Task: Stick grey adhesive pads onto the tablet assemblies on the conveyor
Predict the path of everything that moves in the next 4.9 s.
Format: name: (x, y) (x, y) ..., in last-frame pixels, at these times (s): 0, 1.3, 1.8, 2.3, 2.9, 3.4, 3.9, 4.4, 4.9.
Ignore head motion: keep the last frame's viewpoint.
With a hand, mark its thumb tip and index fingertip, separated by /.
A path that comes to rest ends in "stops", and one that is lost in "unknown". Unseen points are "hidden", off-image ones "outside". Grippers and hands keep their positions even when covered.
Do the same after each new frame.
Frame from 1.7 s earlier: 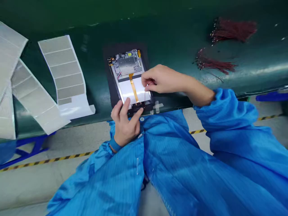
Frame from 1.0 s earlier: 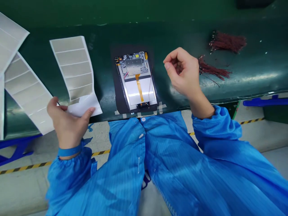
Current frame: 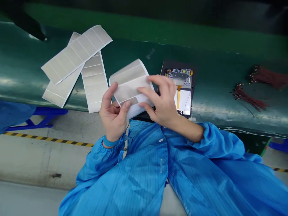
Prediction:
backing sheet of grey adhesive pads: (132, 87) (134, 86) (128, 79) (124, 75) stops
grey adhesive pad: (129, 102) hidden hidden (173, 111) stops
right hand: (139, 103)/(139, 90) (142, 87)/(137, 85) (175, 91)/(163, 94) (178, 112)/(179, 113) (179, 112)/(178, 115) (179, 113)/(179, 115) (179, 113)/(179, 114) (179, 113)/(178, 114) (180, 111)/(180, 110)

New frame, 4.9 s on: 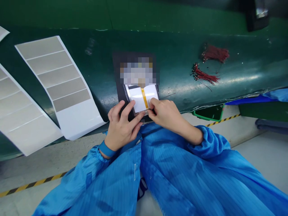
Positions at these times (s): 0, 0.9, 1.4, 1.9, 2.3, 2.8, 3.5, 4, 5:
grey adhesive pad: (143, 113) (141, 112) (141, 112) (140, 111) (140, 111) (194, 17) stops
left hand: (140, 123)/(144, 112) (138, 126)/(146, 113) (144, 129)/(145, 113) (144, 128)/(148, 114) (140, 126)/(143, 112) (136, 125)/(143, 114) (137, 123)/(148, 117) (134, 126)/(144, 116) (134, 125)/(142, 117)
right hand: (151, 110)/(151, 109) (157, 111)/(150, 109) (157, 120)/(148, 113) (159, 114)/(148, 111) (159, 115)/(148, 108) (170, 111)/(161, 107) (160, 116)/(150, 115) (169, 108)/(161, 108) (161, 118)/(152, 114)

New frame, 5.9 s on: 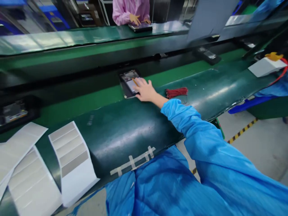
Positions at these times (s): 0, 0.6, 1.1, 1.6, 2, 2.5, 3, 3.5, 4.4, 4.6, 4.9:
open tablet assembly on black tray: (131, 83) (151, 72) stops
open tablet assembly on black tray: (16, 113) (16, 113) (6, 108) (79, 136) (133, 141) (133, 134) stops
thin red and black wire: hidden hidden hidden hidden hidden hidden (171, 118) (156, 135) (139, 155) (141, 155) (142, 153)
right hand: (138, 96)/(135, 87) (104, 113)/(100, 105) (105, 113)/(103, 108) (112, 113)/(116, 117) (131, 117)/(129, 111) (181, 113)/(179, 113) (173, 119)/(172, 119) (156, 135)/(160, 135) (140, 156)/(142, 157) (145, 155)/(146, 158) (149, 154)/(149, 154)

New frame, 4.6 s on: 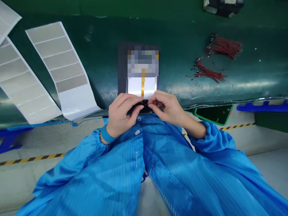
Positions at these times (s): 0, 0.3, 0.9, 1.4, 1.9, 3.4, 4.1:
left hand: (140, 106)/(143, 100) (134, 109)/(137, 105) (136, 111)/(146, 107) (140, 110)/(147, 107) (141, 112)/(149, 107) (142, 111)/(149, 108) (139, 111)/(147, 107)
right hand: (151, 104)/(150, 107) (153, 106)/(152, 107) (154, 106)/(153, 107) (154, 104)/(153, 106) (151, 102)/(150, 103) (150, 99)/(149, 99) (152, 99)/(149, 99)

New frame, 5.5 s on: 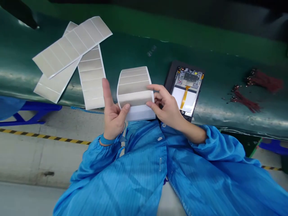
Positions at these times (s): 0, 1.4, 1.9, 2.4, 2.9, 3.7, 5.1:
backing sheet of grey adhesive pads: (135, 93) (143, 95) (146, 95) (125, 67) (137, 68) stops
grey adhesive pad: (136, 102) (153, 91) (155, 88) (192, 92) (180, 110) (180, 109) (187, 110)
left hand: (133, 105)/(111, 79) (135, 90)/(135, 89) (136, 89)/(134, 88) (119, 70)/(109, 54) (151, 115)/(152, 100) (167, 118)/(177, 109) (174, 123)/(186, 112)
right hand: (147, 104)/(146, 88) (163, 92)/(154, 92) (163, 94)/(154, 87) (200, 97)/(200, 99) (181, 111)/(182, 114) (181, 111)/(183, 113) (190, 111)/(189, 110)

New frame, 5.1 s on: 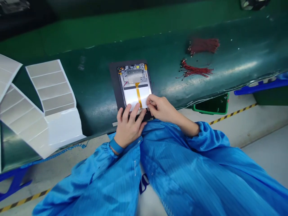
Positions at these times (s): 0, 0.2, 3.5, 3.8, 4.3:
open tablet assembly on black tray: (16, 8) (16, 8) (54, 14) (129, 97) (127, 103)
grey adhesive pad: (143, 110) (143, 111) (171, 3) stops
right hand: (150, 107)/(148, 107) (149, 108)/(148, 108) (114, 33)/(118, 32) (124, 74)/(118, 65) (152, 100)/(149, 94)

